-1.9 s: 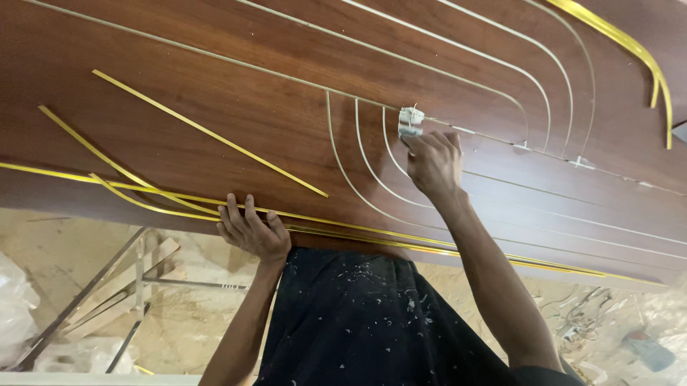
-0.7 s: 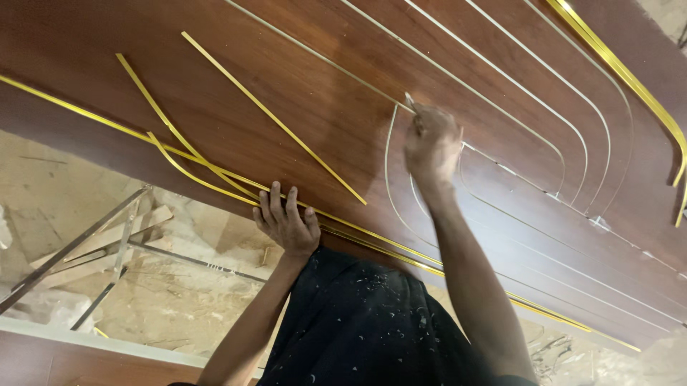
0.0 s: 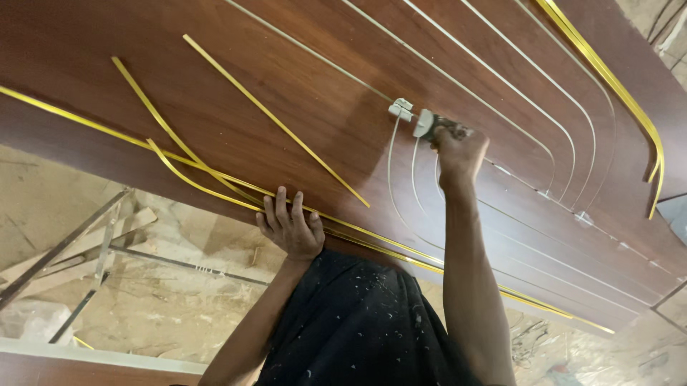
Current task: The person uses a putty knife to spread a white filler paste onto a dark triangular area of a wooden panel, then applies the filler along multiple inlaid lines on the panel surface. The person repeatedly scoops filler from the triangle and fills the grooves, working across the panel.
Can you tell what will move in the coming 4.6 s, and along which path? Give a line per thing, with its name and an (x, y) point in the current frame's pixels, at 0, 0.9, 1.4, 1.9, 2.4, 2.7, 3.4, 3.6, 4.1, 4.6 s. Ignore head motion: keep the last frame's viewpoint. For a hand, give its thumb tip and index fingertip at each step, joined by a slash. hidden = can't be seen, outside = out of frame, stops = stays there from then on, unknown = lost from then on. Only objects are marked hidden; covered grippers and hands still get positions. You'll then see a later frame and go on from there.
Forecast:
small putty knife: (433, 127) (425, 112) (403, 118) (434, 127) (407, 107) (399, 118) (404, 117) (404, 120) (423, 114) (417, 115)
right hand: (433, 128)/(432, 128) (428, 118)/(423, 114) (391, 138)/(389, 126) (442, 130)/(441, 131) (411, 108)/(406, 103) (399, 133)/(389, 123) (405, 138)/(396, 121) (407, 149)/(398, 138) (435, 118)/(432, 117) (425, 116)/(420, 112)

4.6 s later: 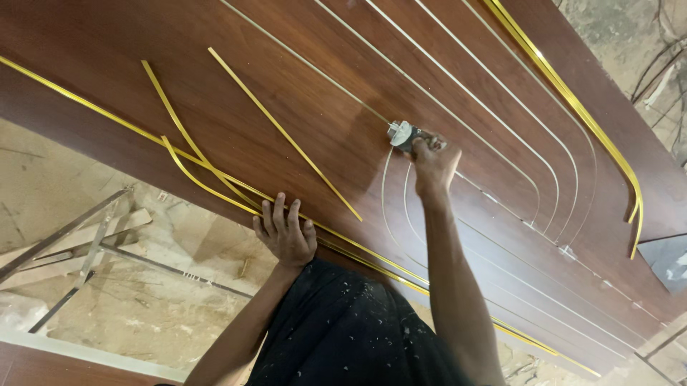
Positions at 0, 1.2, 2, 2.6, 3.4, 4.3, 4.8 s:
small putty knife: (409, 137) (577, 300) (685, 253) (617, 311) (477, 214) (370, 128) (301, 53)
left hand: (308, 220)/(296, 199) (540, 232)/(553, 225) (597, 281)/(618, 253) (512, 268)/(518, 251) (268, 255)/(259, 240) (77, 87)/(49, 64) (55, 93)/(27, 68)
right hand: (416, 139)/(412, 135) (580, 310)/(584, 305) outside/(685, 257) (622, 321)/(624, 314) (481, 225)/(486, 213) (381, 133)/(378, 123) (307, 59)/(306, 57)

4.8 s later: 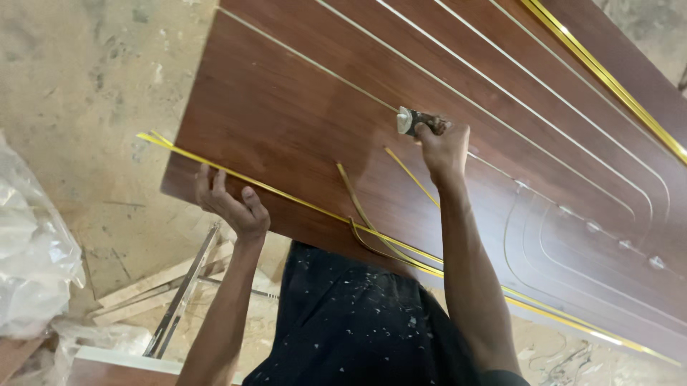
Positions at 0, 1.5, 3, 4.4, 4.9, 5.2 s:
small putty knife: (414, 122) (309, 47) (237, 13) outside outside outside
left hand: (244, 187)/(218, 169) (163, 162)/(139, 152) (165, 160)/(144, 151) (667, 292)/outside (671, 269)/outside (672, 272)/outside
right hand: (421, 128)/(418, 125) (308, 52)/(305, 38) (237, 33)/(233, 29) outside outside unknown

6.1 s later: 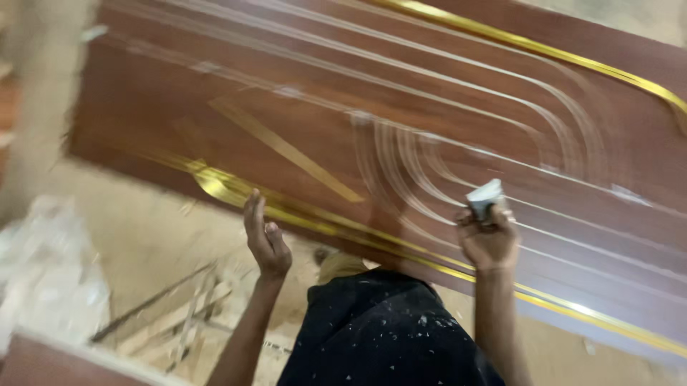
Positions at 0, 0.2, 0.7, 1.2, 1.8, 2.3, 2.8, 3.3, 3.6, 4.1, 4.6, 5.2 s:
small putty knife: (485, 202) (376, 191) (233, 122) (116, 40) (189, 64) (82, 64) (168, 184) (336, 335) (433, 338) (621, 339) outside outside
left hand: (271, 222)/(265, 197) (180, 282)/(178, 262) (115, 239)/(115, 231) (80, 199)/(95, 204) (48, 162)/(65, 172) (45, 144)/(63, 157) (66, 56)/(77, 54) (254, 185)/(261, 175) (333, 227)/(341, 220) (483, 257)/(487, 248) (654, 261)/(660, 244) outside
right hand: (496, 213)/(495, 203) (385, 193)/(385, 181) (242, 123)/(243, 116) (126, 52)/(114, 40) (183, 59)/(190, 58) (86, 65)/(95, 67) (169, 197)/(176, 188) (335, 349)/(348, 336) (431, 354)/(439, 348) (630, 359)/(635, 339) outside outside

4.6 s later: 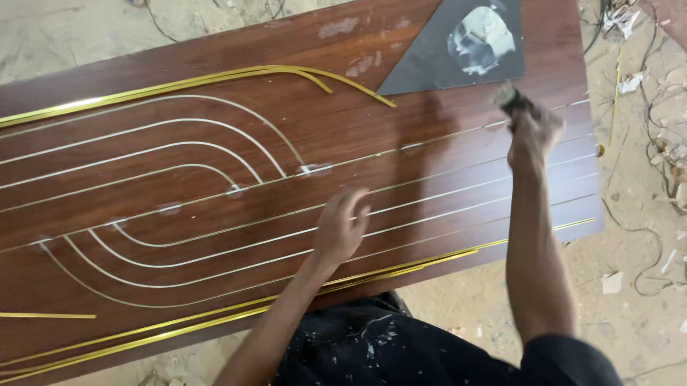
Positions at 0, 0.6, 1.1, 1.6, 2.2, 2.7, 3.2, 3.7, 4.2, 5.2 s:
small putty knife: (514, 104) (485, 71) (504, 38) (477, 92) (350, 177) (196, 227) (181, 234) (229, 239) (214, 228) (254, 214)
left hand: (363, 210)/(361, 193) (452, 131)/(431, 100) (436, 131)/(422, 99) (406, 133)/(401, 111) (140, 347)/(137, 338) outside outside outside outside outside
right hand: (519, 113)/(517, 106) (497, 68)/(486, 64) (496, 62)/(490, 57) (498, 94)/(488, 81) (355, 195)/(346, 177) (201, 245)/(199, 219) (187, 254)/(176, 231) (229, 243)/(233, 240) (209, 233)/(214, 226) (250, 219)/(247, 216)

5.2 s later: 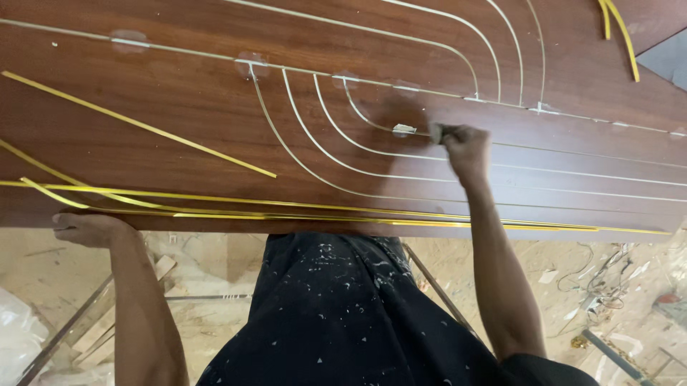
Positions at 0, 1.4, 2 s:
small putty knife: (444, 134) (494, 158) (506, 147)
left hand: (35, 217)/(50, 204) (191, 225)/(191, 219) (193, 224)/(189, 226)
right hand: (437, 138)/(431, 133) (504, 164)/(497, 156) (516, 151)/(511, 141)

